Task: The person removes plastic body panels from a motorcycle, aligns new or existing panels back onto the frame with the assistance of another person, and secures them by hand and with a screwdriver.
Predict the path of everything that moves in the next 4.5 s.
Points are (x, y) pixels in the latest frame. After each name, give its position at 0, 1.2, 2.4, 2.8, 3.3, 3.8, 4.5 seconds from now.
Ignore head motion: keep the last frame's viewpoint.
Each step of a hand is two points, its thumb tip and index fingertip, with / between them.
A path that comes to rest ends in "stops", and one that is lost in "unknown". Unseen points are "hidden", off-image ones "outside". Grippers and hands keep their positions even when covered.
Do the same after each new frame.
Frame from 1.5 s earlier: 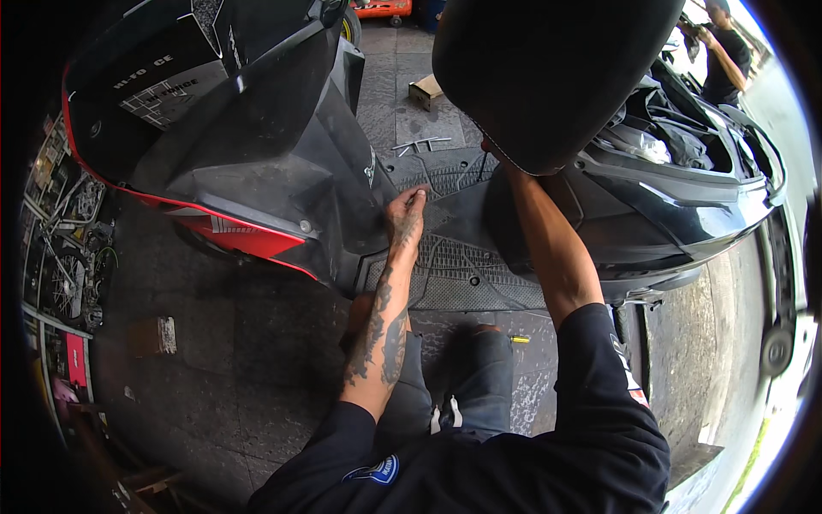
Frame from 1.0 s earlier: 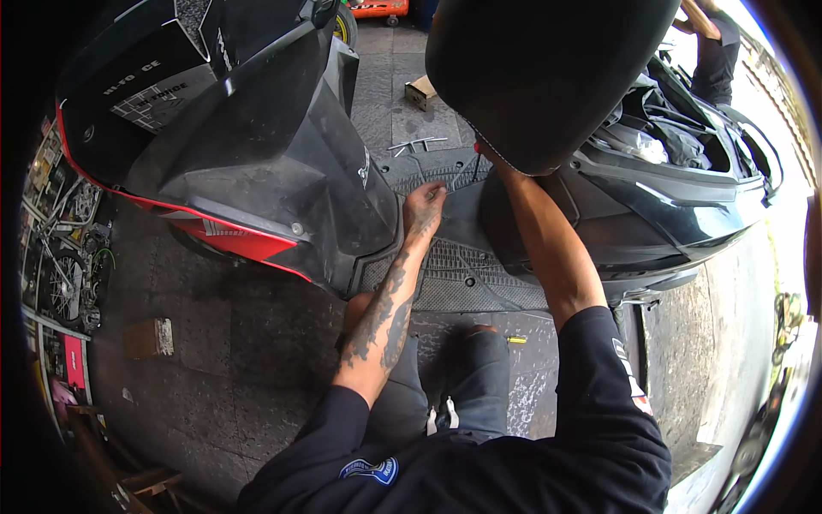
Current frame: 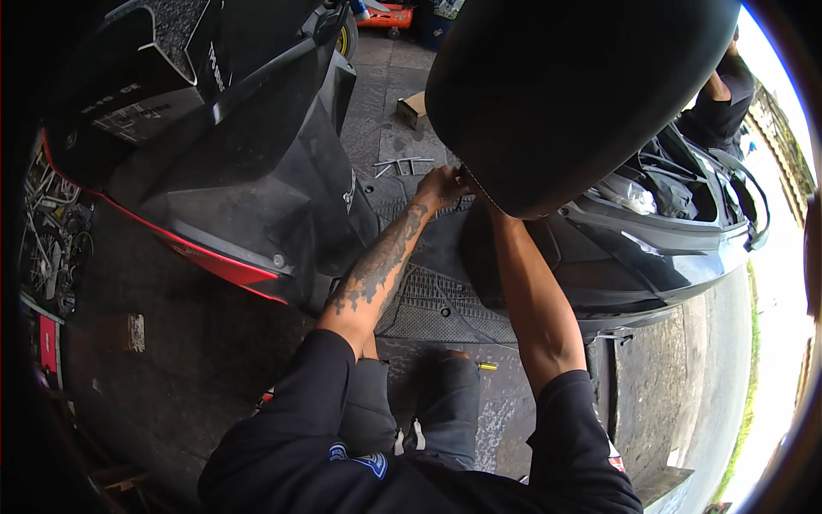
red and black screwdriver: (464, 173) hidden (481, 185) (455, 190) hidden hidden (573, 444)
small metal screw: hidden hidden hidden hidden hidden (450, 372) (502, 337)
left hand: (468, 183)/(464, 172) (487, 192)/(478, 189) (494, 192)/(485, 192) (406, 224)/(432, 224) (376, 347)/(422, 326) (437, 357)/(443, 377) (493, 334)/(509, 338)
right hand: (468, 158)/(473, 143) (477, 163)/(480, 149) (487, 158)/(491, 155) (456, 188)/(460, 171) (432, 391)/(425, 373) (465, 383)/(465, 369) (638, 477)/(635, 458)

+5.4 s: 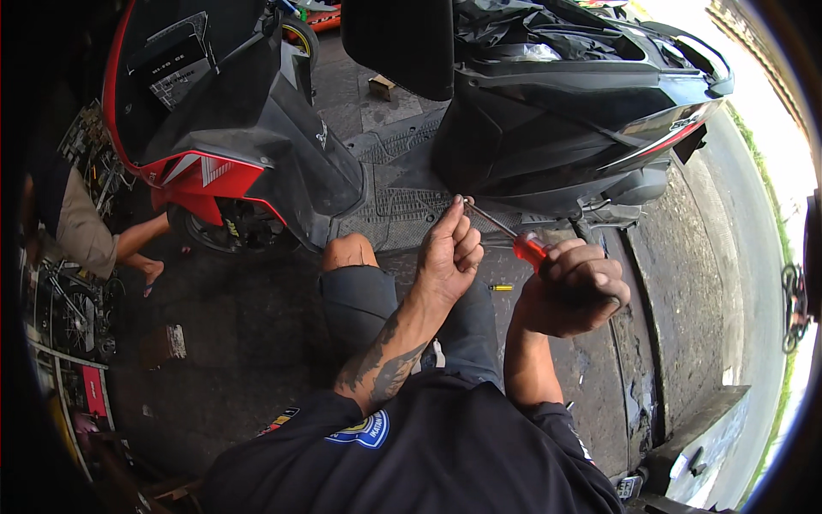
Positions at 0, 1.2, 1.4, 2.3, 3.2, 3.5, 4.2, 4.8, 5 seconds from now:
red and black screwdriver: (530, 249) (491, 137) (490, 126) (490, 134) (498, 139) (495, 136) stops
small metal screw: (466, 202) (470, 86) (469, 84) (477, 89) (474, 87) (473, 84) (474, 83) (479, 84) hidden
left hand: (455, 201)/(470, 202) (462, 77)/(474, 87) (463, 75)/(473, 89) (470, 84)/(483, 91) (465, 82)/(475, 91) (465, 81)/(478, 90) (467, 78)/(480, 90) (474, 86)/(491, 96) (494, 113)/(481, 83)
right hand: (616, 306)/(598, 278) (486, 187)/(511, 148) (486, 174)/(508, 128) (492, 195)/(497, 144) (494, 191)/(519, 144) (495, 188)/(512, 149) (503, 186)/(509, 139) (497, 177)/(522, 134) (495, 179)/(511, 136)

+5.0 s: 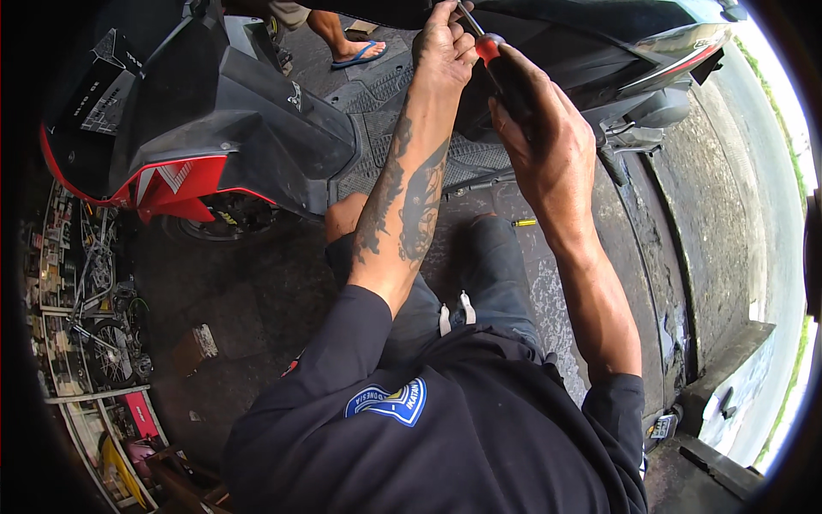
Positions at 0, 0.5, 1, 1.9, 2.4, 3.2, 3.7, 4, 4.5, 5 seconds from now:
red and black screwdriver: (489, 49) (475, 31) (485, 37) (488, 37) (498, 40) (474, 35) (470, 40) (482, 38) (467, 52) (462, 47)
left hand: (485, 32)/(463, 2) (457, 3)/(457, 9) outside/(463, 7) (482, 5)/(492, 6) outside/(497, 6) (478, 2)/(494, 7) (476, 2)/(489, 8) outside/(491, 3) (483, 1)/(497, 14) outside/(478, 7)
right hand: (502, 107)/(513, 52) (501, 86)/(485, 39) (489, 67)/(519, 44) (526, 73)/(564, 76) (541, 68)/(569, 75) (500, 67)/(535, 44) (496, 84)/(513, 44) (513, 58)/(537, 35) (489, 85)/(510, 36) (482, 92)/(492, 27)

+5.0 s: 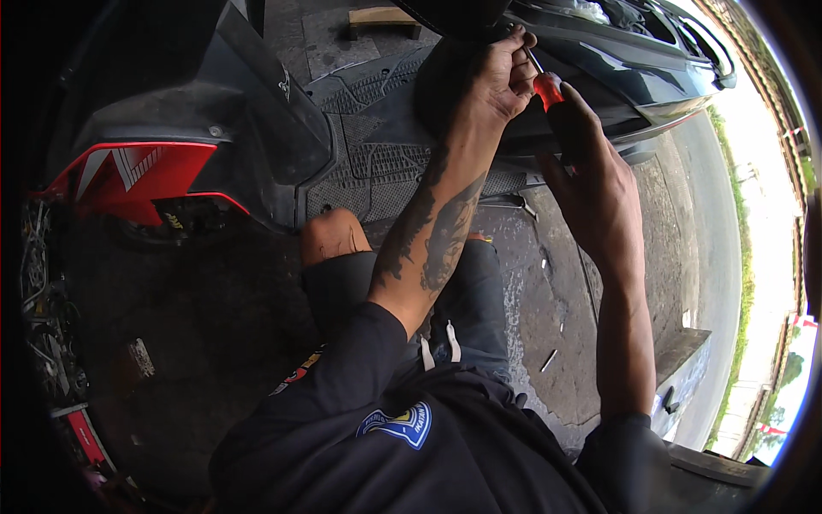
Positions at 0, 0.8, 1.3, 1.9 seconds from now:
red and black screwdriver: (547, 90) (552, 100) (553, 267) (691, 392)
left hand: (520, 23)/(534, 42) (526, 40)/(532, 54) (460, 209)/(478, 216) (682, 303)/(683, 284)
right hand: (554, 141)/(583, 84) (549, 131)/(567, 106) (533, 277)/(537, 255) (678, 379)/(683, 360)

